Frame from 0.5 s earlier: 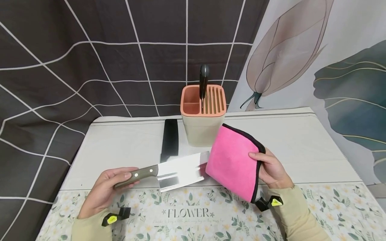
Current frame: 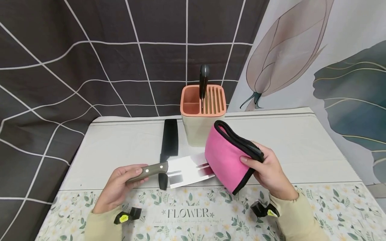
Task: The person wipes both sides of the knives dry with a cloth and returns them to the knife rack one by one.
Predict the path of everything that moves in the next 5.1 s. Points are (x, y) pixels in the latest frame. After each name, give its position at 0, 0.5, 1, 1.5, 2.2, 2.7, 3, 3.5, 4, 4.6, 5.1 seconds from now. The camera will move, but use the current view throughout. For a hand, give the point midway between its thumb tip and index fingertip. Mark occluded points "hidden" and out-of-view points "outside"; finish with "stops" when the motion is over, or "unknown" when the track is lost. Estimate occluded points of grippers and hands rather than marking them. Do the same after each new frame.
steel cleaver with olive-brown handle: (180, 170) (188, 170) (187, 171) (186, 171) (183, 171) (188, 170) (187, 170) (186, 169) (184, 168) (185, 168) (189, 169)
pink cloth with black trim: (231, 156) (212, 158) (191, 169) (192, 172) (200, 171) (212, 165) (218, 163) (229, 161) (229, 149) (221, 149) (205, 158)
left hand: (146, 169) (156, 169) (159, 169) (159, 168) (157, 169) (154, 169) (154, 168) (152, 167) (149, 167) (152, 167) (157, 167)
right hand: (241, 152) (218, 162) (196, 181) (190, 187) (196, 184) (207, 176) (213, 173) (223, 168) (238, 155) (234, 159) (220, 167)

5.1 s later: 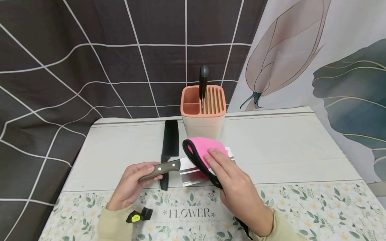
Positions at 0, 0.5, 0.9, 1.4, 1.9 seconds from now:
pink cloth with black trim: (206, 158) (202, 168) (203, 168) (213, 164) (227, 159)
right hand: (220, 166) (196, 182) (198, 184) (208, 177) (220, 171)

